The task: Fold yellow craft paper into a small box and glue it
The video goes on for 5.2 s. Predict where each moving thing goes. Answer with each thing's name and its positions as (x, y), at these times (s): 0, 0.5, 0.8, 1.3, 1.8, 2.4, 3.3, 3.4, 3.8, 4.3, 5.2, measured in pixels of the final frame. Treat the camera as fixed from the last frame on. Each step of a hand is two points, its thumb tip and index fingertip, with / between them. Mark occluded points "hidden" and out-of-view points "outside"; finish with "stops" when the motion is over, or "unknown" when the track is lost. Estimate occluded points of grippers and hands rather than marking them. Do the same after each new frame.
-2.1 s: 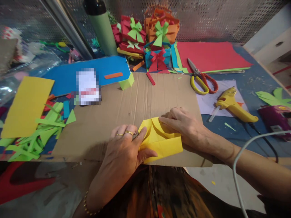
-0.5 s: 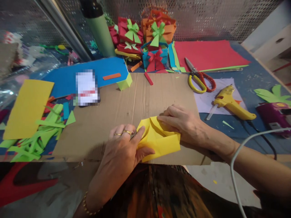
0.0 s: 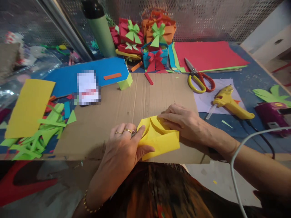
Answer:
left hand: (155, 147)/(144, 128) (153, 145)/(143, 127) (150, 143)/(143, 127) (156, 145)/(144, 129) (154, 148)/(145, 129) (151, 147)/(145, 126) (136, 157)/(144, 126) (136, 160)/(144, 126) (138, 159)/(144, 126) (143, 162)/(143, 128) (140, 126)/(137, 127)
right hand: (164, 122)/(160, 124) (171, 124)/(166, 131) (172, 124)/(165, 130) (178, 128)/(163, 132) (177, 128)/(162, 132) (168, 126)/(159, 129) (166, 125)/(160, 125) (166, 124)/(160, 124) (168, 123)/(162, 125) (168, 124)/(160, 126) (164, 123)/(162, 126)

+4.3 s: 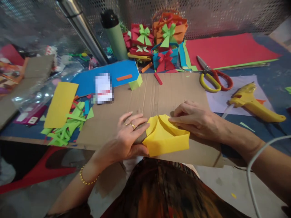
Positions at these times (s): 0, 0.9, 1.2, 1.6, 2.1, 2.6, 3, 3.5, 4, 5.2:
folded yellow paper box: (165, 135) (165, 134) (165, 131) (165, 129) (164, 134) (166, 107) (168, 107) (172, 119) (171, 115) (168, 119)
left hand: (150, 156)/(151, 125) (149, 123)/(146, 124) (150, 121)/(149, 123) (149, 120)/(147, 121) (151, 123)/(148, 118) (167, 95)/(161, 97) (174, 96)/(166, 95) (177, 106)/(176, 105) (177, 101)/(173, 102) (173, 97)/(167, 96)
right hand: (176, 122)/(168, 124) (173, 122)/(170, 125) (169, 116)/(169, 118) (167, 116)/(172, 116) (168, 121)/(169, 121) (180, 95)/(187, 95) (184, 91)/(183, 90) (177, 95)/(164, 97) (175, 92)/(177, 97) (184, 108)/(177, 98)

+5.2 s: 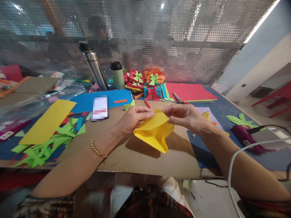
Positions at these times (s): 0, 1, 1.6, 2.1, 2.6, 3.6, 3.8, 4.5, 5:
folded yellow paper box: (155, 131) (157, 138) (159, 139) (164, 137) stops
left hand: (158, 115)/(154, 115) (160, 123)/(160, 122) (161, 128)/(163, 127) (161, 127)/(160, 131) (160, 124)/(154, 132) (159, 123)/(160, 125) (157, 124)/(154, 124) (158, 126)/(155, 126) (159, 123)/(158, 125)

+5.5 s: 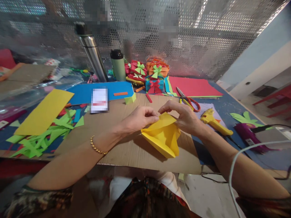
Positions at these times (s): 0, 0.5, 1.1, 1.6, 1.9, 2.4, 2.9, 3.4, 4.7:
left hand: (159, 119)/(158, 121) (163, 118)/(159, 122) (162, 119)/(157, 122) (160, 116)/(158, 120) (161, 117)/(159, 121) (159, 118)/(156, 121) (160, 117)/(155, 120) (158, 116)/(155, 120) (158, 114)/(161, 115)
right hand: (163, 116)/(160, 116) (162, 121)/(162, 118) (161, 117)/(166, 117) (163, 114)/(162, 112) (162, 115)/(163, 116) (161, 114)/(163, 116) (165, 114)/(164, 117) (165, 112)/(160, 115) (169, 114)/(160, 115)

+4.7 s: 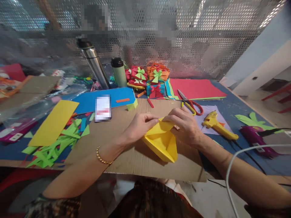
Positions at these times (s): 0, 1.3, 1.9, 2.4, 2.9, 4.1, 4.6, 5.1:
folded yellow paper box: (161, 140) (162, 141) (165, 132) (164, 123) (164, 123) (162, 123) stops
left hand: (159, 121)/(163, 122) (162, 121)/(163, 122) (159, 119)/(166, 118) (163, 123)/(170, 116) (161, 121)/(167, 117) (160, 118)/(165, 117) (159, 118)/(163, 116) (160, 118)/(162, 118)
right hand: (171, 121)/(162, 122) (171, 126)/(167, 125) (181, 110)/(179, 111) (168, 119)/(173, 126) (171, 118)/(172, 122) (167, 118)/(172, 116) (168, 122)/(164, 110) (168, 120)/(162, 112)

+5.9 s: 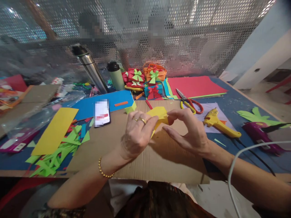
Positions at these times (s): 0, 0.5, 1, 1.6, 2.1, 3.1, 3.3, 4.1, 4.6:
left hand: (155, 122)/(158, 118) (158, 127)/(164, 122) (158, 124)/(160, 125) (160, 126)/(161, 128) (163, 127)/(164, 125) (157, 121)/(161, 121) stops
right hand: (165, 124)/(165, 118) (163, 122)/(171, 129) (163, 124)/(167, 127) (162, 126)/(166, 121) (164, 124)/(167, 116) (161, 125)/(161, 123) (162, 124)/(161, 124) (163, 123)/(165, 126) (164, 122)/(162, 125)

